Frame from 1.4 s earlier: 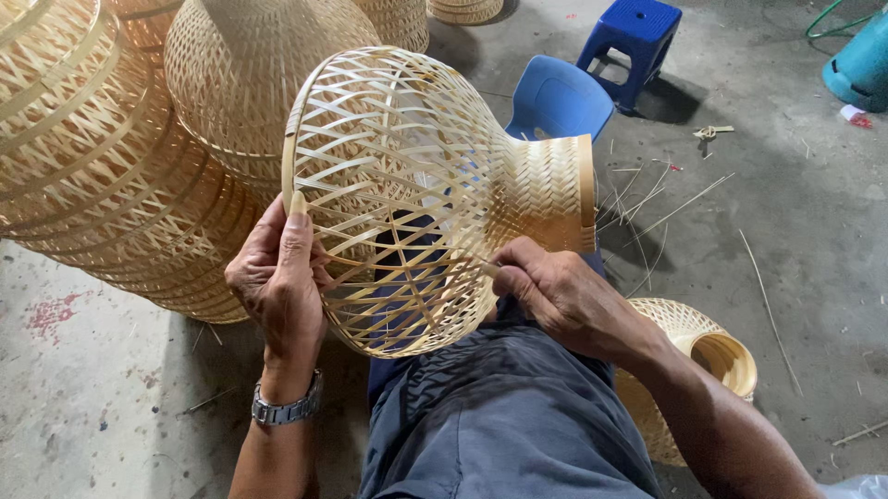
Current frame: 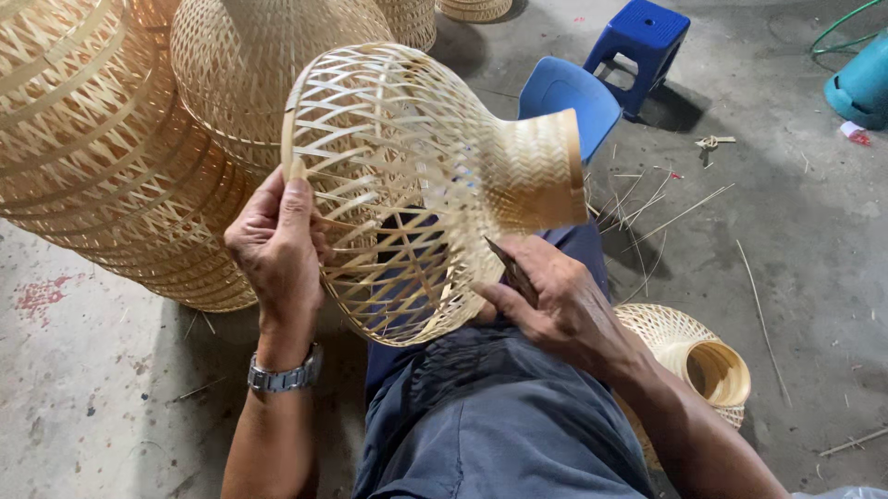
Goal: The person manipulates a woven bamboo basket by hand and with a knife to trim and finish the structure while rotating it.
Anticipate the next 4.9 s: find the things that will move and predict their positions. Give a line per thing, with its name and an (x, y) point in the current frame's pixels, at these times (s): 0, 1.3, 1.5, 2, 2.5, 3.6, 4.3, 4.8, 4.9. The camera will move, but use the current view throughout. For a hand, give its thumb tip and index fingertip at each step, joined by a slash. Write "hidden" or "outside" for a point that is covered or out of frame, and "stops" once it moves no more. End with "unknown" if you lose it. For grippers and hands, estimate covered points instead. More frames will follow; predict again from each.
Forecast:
woven bamboo basket with narrow neck: (423, 191) (492, 136) (539, 150) (605, 184) (613, 178) (599, 172) (597, 172) (599, 183) (601, 186)
knife with wooden handle: (516, 274) (647, 144) (680, 114) (733, 91) (779, 98) (631, 184) (624, 185) (632, 198) (658, 190)
left hand: (294, 179)/(297, 159) (359, 103)/(375, 105) (406, 115)/(420, 117) (474, 155)/(489, 164) (497, 159)/(528, 156) (509, 168)/(532, 161) (509, 166)/(532, 160) (506, 168)/(532, 161) (501, 171)/(527, 166)
right hand: (489, 290)/(498, 242) (594, 157)/(600, 148) (629, 124)/(633, 112) (685, 104)/(704, 105) (720, 117)/(728, 115) (598, 195)/(603, 163) (592, 193)/(593, 160) (599, 204)/(599, 176) (616, 196)/(616, 173)

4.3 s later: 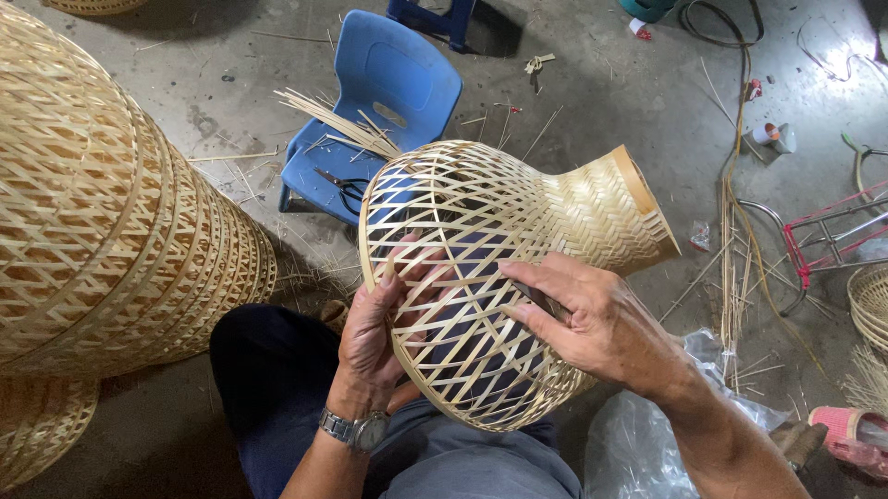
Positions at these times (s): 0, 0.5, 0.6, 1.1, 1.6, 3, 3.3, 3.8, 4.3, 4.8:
knife with wooden handle: (548, 302) (557, 310) (584, 300) (596, 308) (621, 364) (634, 371) (638, 363) (646, 356) (653, 347) (659, 350)
left hand: (392, 274)/(413, 238) (389, 276)/(413, 238) (382, 277)/(407, 241) (367, 289)/(391, 248) (374, 292)/(397, 252) (384, 294)/(403, 257) (384, 295)/(404, 256) stops
right hand: (514, 316)/(502, 264) (520, 319)/(510, 278) (538, 308)/(529, 274) (590, 323)/(590, 252) (541, 332)/(571, 256) (544, 325)/(534, 270) (550, 321)/(537, 274) (568, 303)/(553, 265) (559, 317)/(566, 241) (551, 312)/(538, 253)

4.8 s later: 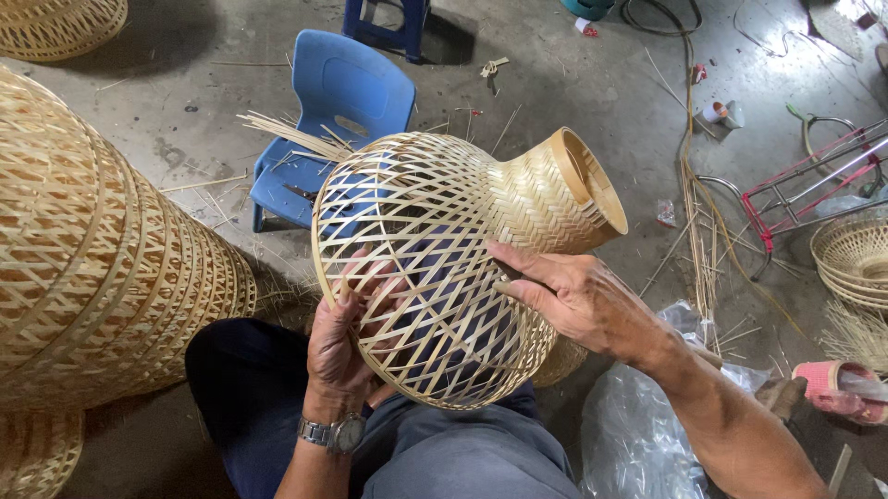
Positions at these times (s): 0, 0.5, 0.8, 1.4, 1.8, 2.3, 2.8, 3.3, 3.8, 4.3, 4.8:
woven bamboo basket with narrow neck: (455, 256) (456, 257) (451, 256) (455, 255) (480, 197) (450, 195) (447, 195) (455, 174) (473, 183) (481, 182) (484, 184)
knife with wooden handle: (610, 319) (671, 258) (747, 215) (624, 227) (640, 259) (620, 256) (621, 251) (613, 242) (625, 235) (638, 241) (641, 247)
left hand: (346, 293)/(365, 253) (351, 280)/(372, 246) (348, 284)/(369, 246) (332, 298)/(349, 257) (402, 292)/(356, 253) (439, 281)/(428, 248) (435, 275)/(427, 252) (303, 259)/(244, 227) (309, 229)/(310, 199) (308, 229)/(320, 205) (320, 237)/(327, 210)
right hand: (508, 296)/(490, 240) (543, 257)/(500, 236) (586, 188)/(567, 164) (575, 260)/(583, 222) (558, 252)/(599, 248) (527, 260)/(562, 241) (529, 260)/(559, 242) (547, 235)/(577, 235) (581, 228)/(601, 223) (594, 238)/(616, 236) (597, 253)/(625, 250)

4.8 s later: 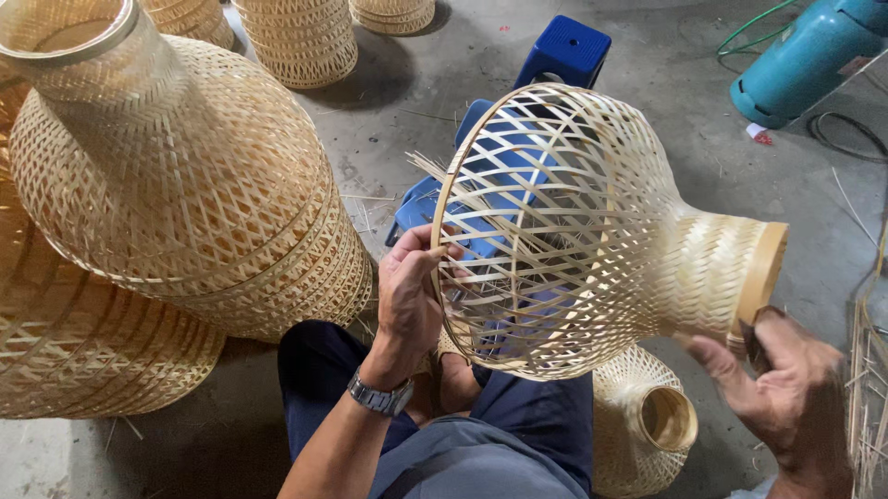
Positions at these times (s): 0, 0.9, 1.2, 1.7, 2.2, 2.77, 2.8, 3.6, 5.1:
woven bamboo basket with narrow neck: (590, 238) (560, 242) (557, 246) (555, 249) (558, 247) (543, 251) (543, 251) (541, 251) (553, 258)
knife with wooden handle: (755, 347) (712, 342) (705, 346) (703, 347) (698, 348) (679, 361) (680, 361) (670, 361) (706, 366)
left hand: (437, 248)/(449, 228) (480, 285)/(462, 246) (480, 283)/(473, 255) (500, 288)/(483, 264) (516, 285)/(507, 261) (543, 293)/(532, 265) (546, 295)/(535, 268) (532, 288)/(501, 243) (418, 252)/(426, 227)
right hand: (699, 339)/(735, 345) (661, 334)/(673, 322) (654, 338)/(665, 325) (651, 340)/(668, 335) (648, 340)/(668, 336) (628, 347)/(658, 350) (625, 347)/(659, 352) (619, 350)/(661, 359) (656, 354)/(669, 334)

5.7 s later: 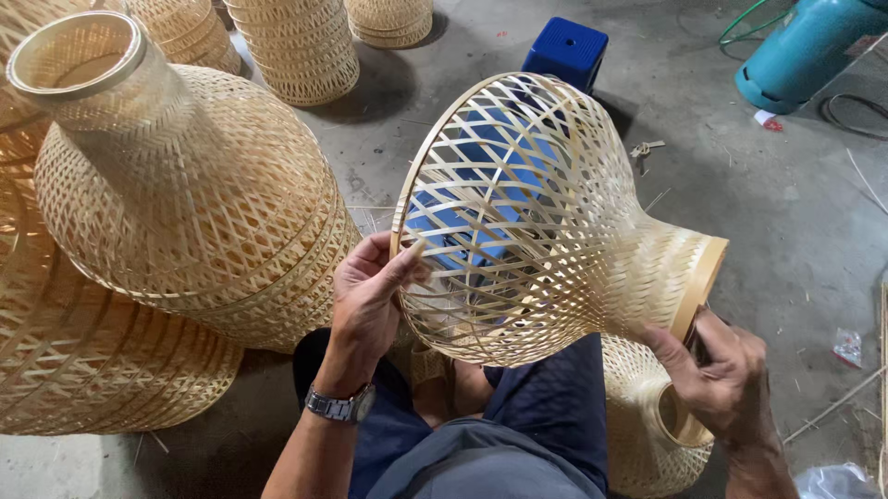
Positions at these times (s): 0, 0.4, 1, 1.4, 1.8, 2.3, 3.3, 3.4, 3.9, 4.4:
woven bamboo basket with narrow neck: (541, 233) (540, 238) (539, 239) (551, 241) (547, 242) (550, 233) (544, 249) (544, 249) (539, 252) (536, 244)
left hand: (410, 250)/(413, 235) (443, 265)/(409, 224) (496, 285)/(489, 258) (395, 254)/(379, 216) (419, 264)/(422, 239) (420, 271)/(422, 241) (405, 258)/(418, 240) (411, 259)/(420, 241) (406, 266)/(414, 243) (411, 268)/(415, 243)
right hand: (647, 332)/(658, 314) (638, 332)/(655, 328) (631, 332)/(663, 350) (655, 330)/(668, 314) (656, 334)/(666, 315) (656, 326)/(666, 309) (649, 340)/(658, 324) stops

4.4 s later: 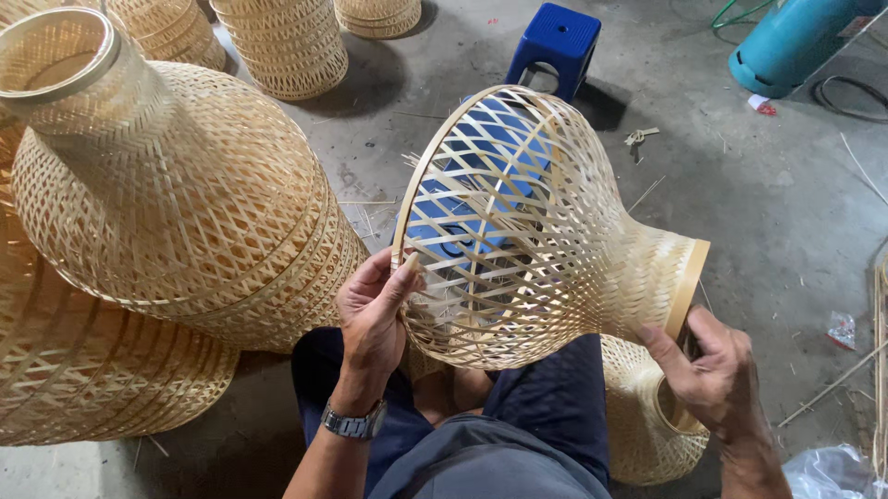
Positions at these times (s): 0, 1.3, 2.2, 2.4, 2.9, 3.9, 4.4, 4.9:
knife with wooden handle: (690, 344) (698, 347) (682, 354) (679, 354) (693, 316) (676, 340) (674, 331) (670, 331)
left hand: (407, 266)/(411, 240) (418, 270)/(420, 239) (403, 246)/(413, 230) (401, 251)/(412, 233) (409, 254)/(419, 239) (425, 262)/(421, 240) (417, 257)/(415, 236) (419, 257)/(414, 234)
right hand: (644, 331)/(655, 322) (651, 336)/(661, 325) (638, 344)/(652, 330) (637, 347)/(642, 324) (646, 305)/(646, 286) (639, 314)/(634, 295) (634, 315)/(633, 296) (629, 316)/(626, 297)

